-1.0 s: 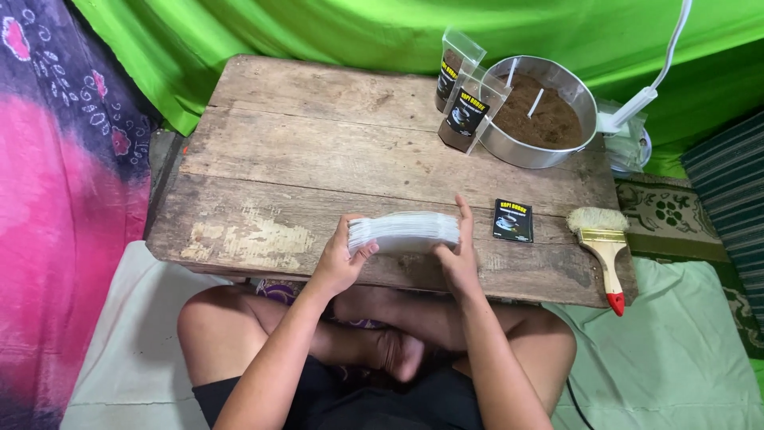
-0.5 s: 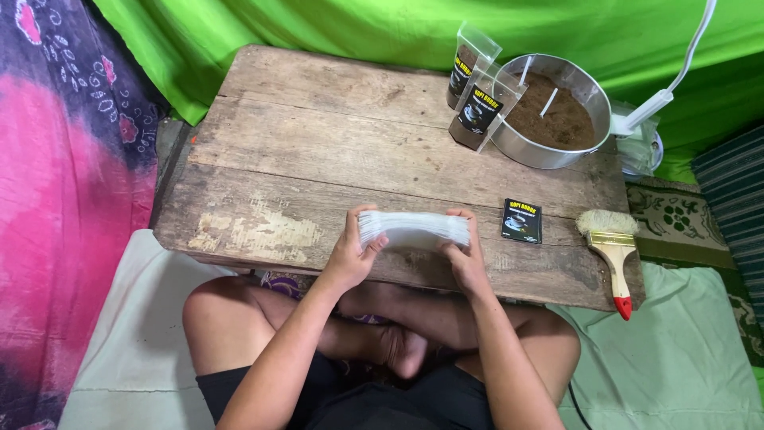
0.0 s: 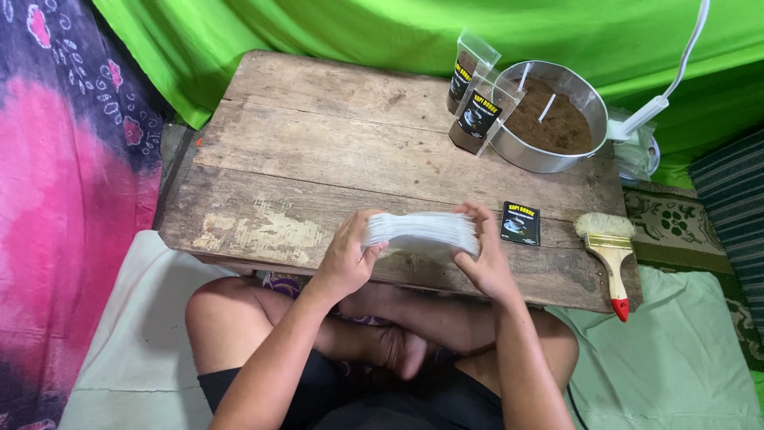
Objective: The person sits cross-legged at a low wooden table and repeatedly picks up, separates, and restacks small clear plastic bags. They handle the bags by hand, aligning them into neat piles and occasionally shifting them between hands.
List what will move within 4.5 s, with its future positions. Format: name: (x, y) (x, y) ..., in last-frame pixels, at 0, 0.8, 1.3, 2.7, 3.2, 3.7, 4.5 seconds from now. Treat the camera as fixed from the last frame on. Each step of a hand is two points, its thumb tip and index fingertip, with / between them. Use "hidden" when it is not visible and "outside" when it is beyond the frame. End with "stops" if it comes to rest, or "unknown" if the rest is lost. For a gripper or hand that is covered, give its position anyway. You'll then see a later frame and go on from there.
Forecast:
stack of clear plastic bags: (421, 233) (421, 222) (417, 230) (397, 224) (259, 186) (253, 187) (225, 186)
left hand: (385, 239)/(385, 216) (390, 242)/(387, 229) (383, 226)/(390, 214) (357, 242)/(353, 217) (250, 226)/(202, 198) (236, 223)/(214, 209) (283, 268)/(290, 258)
right hand: (450, 254)/(463, 203) (429, 249)/(446, 230) (421, 247)/(437, 216) (428, 241)/(437, 209) (285, 163)/(276, 144) (273, 163)/(264, 148) (516, 230)/(521, 208)

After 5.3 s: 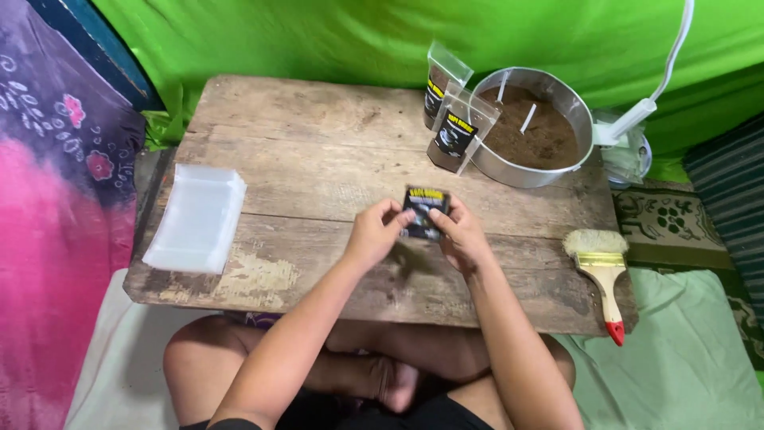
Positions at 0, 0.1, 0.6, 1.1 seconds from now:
stack of black coffee labels: (425, 213) (412, 187) (405, 168) (411, 168)
left hand: (414, 216)/(404, 219) (398, 186)/(394, 196) (361, 145)/(357, 147) (369, 155)/(367, 147)
right hand: (429, 212)/(430, 193) (421, 195)/(418, 184) (403, 179)/(406, 172) (410, 172)/(413, 168)

